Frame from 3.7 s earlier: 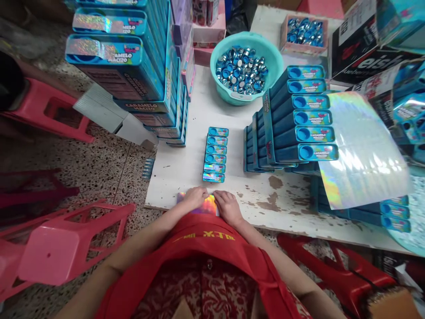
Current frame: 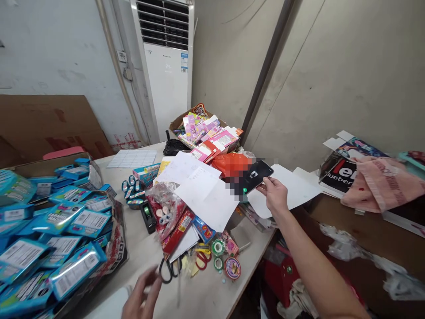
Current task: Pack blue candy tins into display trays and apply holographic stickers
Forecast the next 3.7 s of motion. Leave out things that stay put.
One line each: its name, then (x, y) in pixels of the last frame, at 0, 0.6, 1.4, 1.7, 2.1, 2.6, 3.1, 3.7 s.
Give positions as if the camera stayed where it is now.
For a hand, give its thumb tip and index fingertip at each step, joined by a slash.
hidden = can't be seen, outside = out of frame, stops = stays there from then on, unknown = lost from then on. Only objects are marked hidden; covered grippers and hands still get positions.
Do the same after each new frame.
black smartphone: (252, 178) outside outside outside outside outside outside outside
left hand: (160, 266)/(161, 256) outside outside outside outside outside outside outside
right hand: (262, 176)/(262, 179) outside/(154, 312) outside outside unknown

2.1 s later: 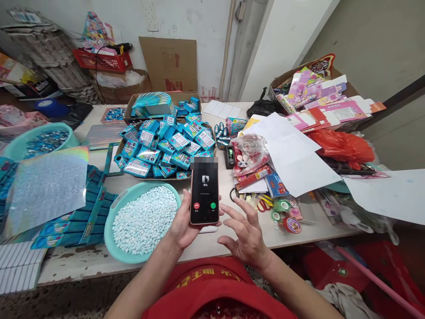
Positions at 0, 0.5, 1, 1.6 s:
right hand: (218, 241)/(220, 222) (213, 232)/(216, 221) (214, 230)/(216, 217) (228, 231)/(231, 216)

